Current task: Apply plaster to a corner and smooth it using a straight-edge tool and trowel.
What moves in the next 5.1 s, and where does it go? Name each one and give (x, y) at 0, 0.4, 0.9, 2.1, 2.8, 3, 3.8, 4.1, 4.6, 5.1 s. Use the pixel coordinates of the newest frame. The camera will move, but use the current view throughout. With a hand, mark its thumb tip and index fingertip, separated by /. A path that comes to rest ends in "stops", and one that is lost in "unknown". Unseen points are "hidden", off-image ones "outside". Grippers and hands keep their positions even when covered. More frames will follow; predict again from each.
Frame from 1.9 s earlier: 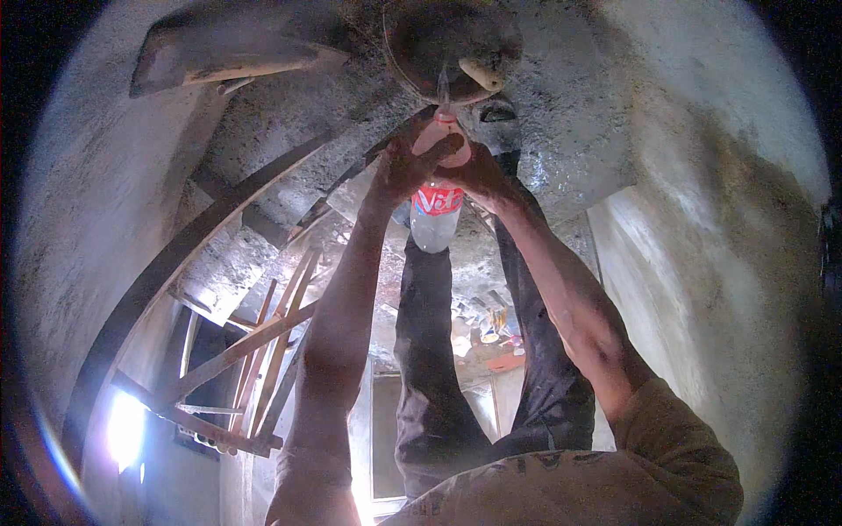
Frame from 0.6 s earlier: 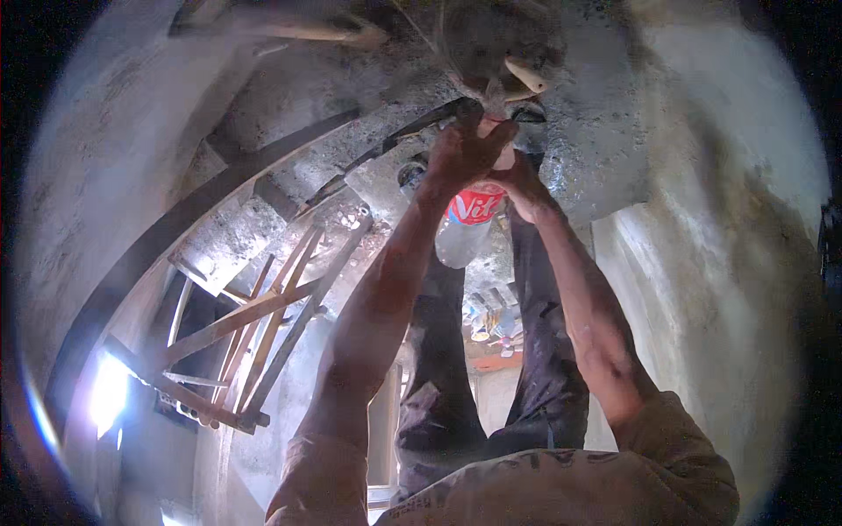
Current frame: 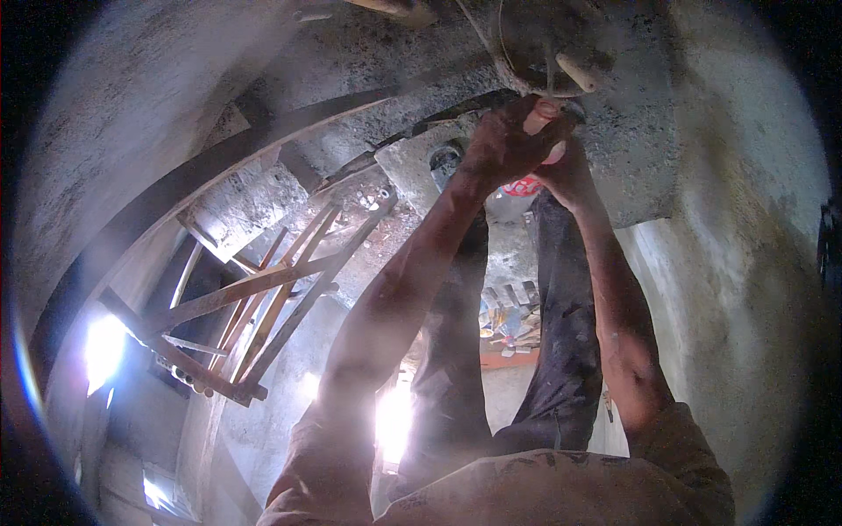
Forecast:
clear plastic bottle with red label: (524, 178) (441, 143) (346, 55) (372, 27) (315, 52) (301, 53) stops
left hand: (566, 127)/(552, 110) (450, 120)/(441, 106) (333, 48)/(320, 53) (361, 22)/(327, 21) (315, 46)/(310, 51) (314, 47)/(310, 51) (65, 371)/(55, 331) unknown
right hand: (518, 162)/(536, 118) (444, 158)/(455, 104) (537, 212)/(550, 191) (607, 285)/(621, 276) (615, 286)/(627, 279) (612, 283)/(623, 274) (562, 371)/(586, 334) (463, 513)/(538, 456) unknown

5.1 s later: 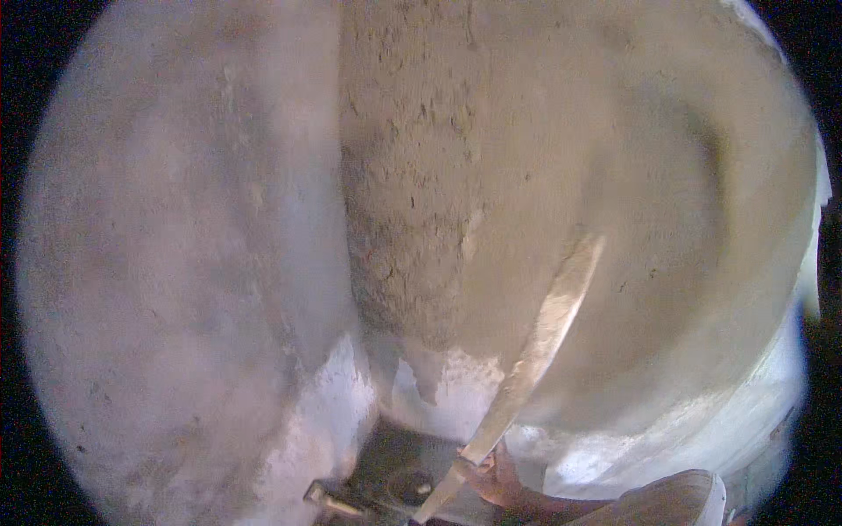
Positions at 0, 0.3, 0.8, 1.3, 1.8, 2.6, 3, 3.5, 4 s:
long metal straight-edge: (507, 401) (582, 420) (597, 437) (560, 457) (528, 417) (522, 404) (532, 402) (530, 390) (525, 387)
left hand: (398, 497)/(401, 498) (415, 514)/(426, 515) (481, 489)/(497, 489) (484, 465)/(497, 467) (475, 407)/(477, 409) (464, 388)/(473, 393) (486, 382)/(482, 391) (474, 370)/(473, 384) (479, 361)/(474, 377)
right hand: (456, 467)/(477, 437) (513, 458)/(522, 433) (720, 293)/(710, 285) (700, 391)/(711, 374) (666, 396)/(658, 401) (660, 395)/(653, 403) (666, 396)/(655, 403) (662, 393)/(649, 398) (655, 393)/(645, 399)

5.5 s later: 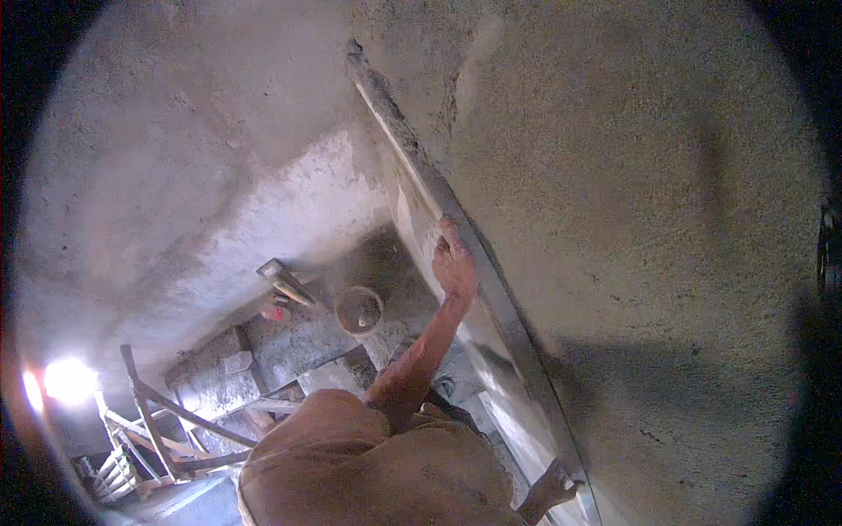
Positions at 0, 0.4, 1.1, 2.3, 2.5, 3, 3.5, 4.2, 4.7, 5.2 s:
long metal straight-edge: (500, 309) (514, 324) (515, 279) (494, 308) (487, 321) (493, 304) (481, 335) (499, 335) (505, 325) (505, 322)
left hand: (447, 232)/(461, 245) (470, 235)/(475, 248) (454, 171)/(447, 180) (458, 226)/(452, 224) (448, 245)/(446, 245) (457, 221)/(453, 226) (448, 269)/(437, 263) (462, 258)/(463, 273) (467, 257)/(463, 261) (452, 232)/(454, 243)
right hand: (582, 481)/(578, 467) (576, 480)/(575, 464) (572, 466)/(572, 451) (564, 461)/(563, 453) (559, 461)/(559, 452) (563, 460)/(564, 453) (552, 461)/(559, 455) (579, 480)/(578, 469) (577, 482)/(585, 473) (582, 484)/(592, 473)

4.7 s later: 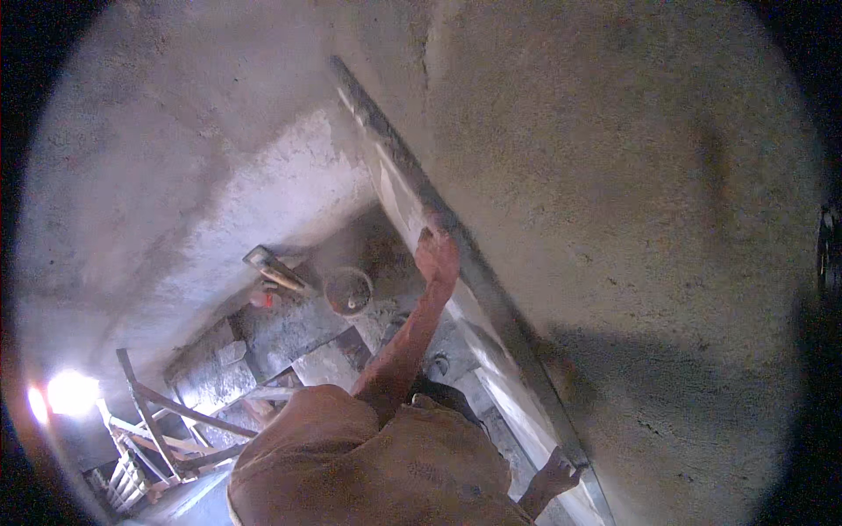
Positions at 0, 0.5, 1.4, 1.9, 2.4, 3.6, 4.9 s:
long metal straight-edge: (487, 300) (486, 298) (499, 295) (532, 261) (480, 320) (475, 310) (530, 239)
left hand: (442, 231)/(438, 235) (422, 206)/(427, 217) (444, 204)/(425, 190) (478, 134)/(443, 136) (425, 238)/(428, 247) (429, 232)/(422, 225) (428, 44)/(428, 78)
right hand: (573, 459)/(581, 449) (578, 462)/(587, 450) (575, 462)/(593, 459) (604, 478)/(606, 463) (567, 460)/(572, 451) (550, 445)/(562, 441) (595, 464)/(586, 438)

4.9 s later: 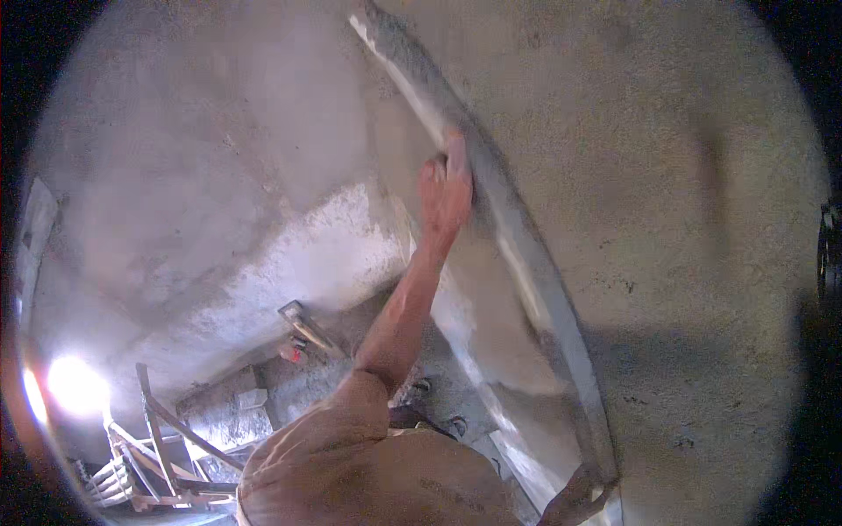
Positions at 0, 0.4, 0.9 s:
long metal straight-edge: (530, 270) (552, 232) (506, 346)
left hand: (457, 137)/(457, 160) (453, 89)/(436, 63) (458, 278)/(451, 263)
right hand: (610, 482)/(600, 462) (622, 477)/(616, 455) (582, 489)/(606, 487)

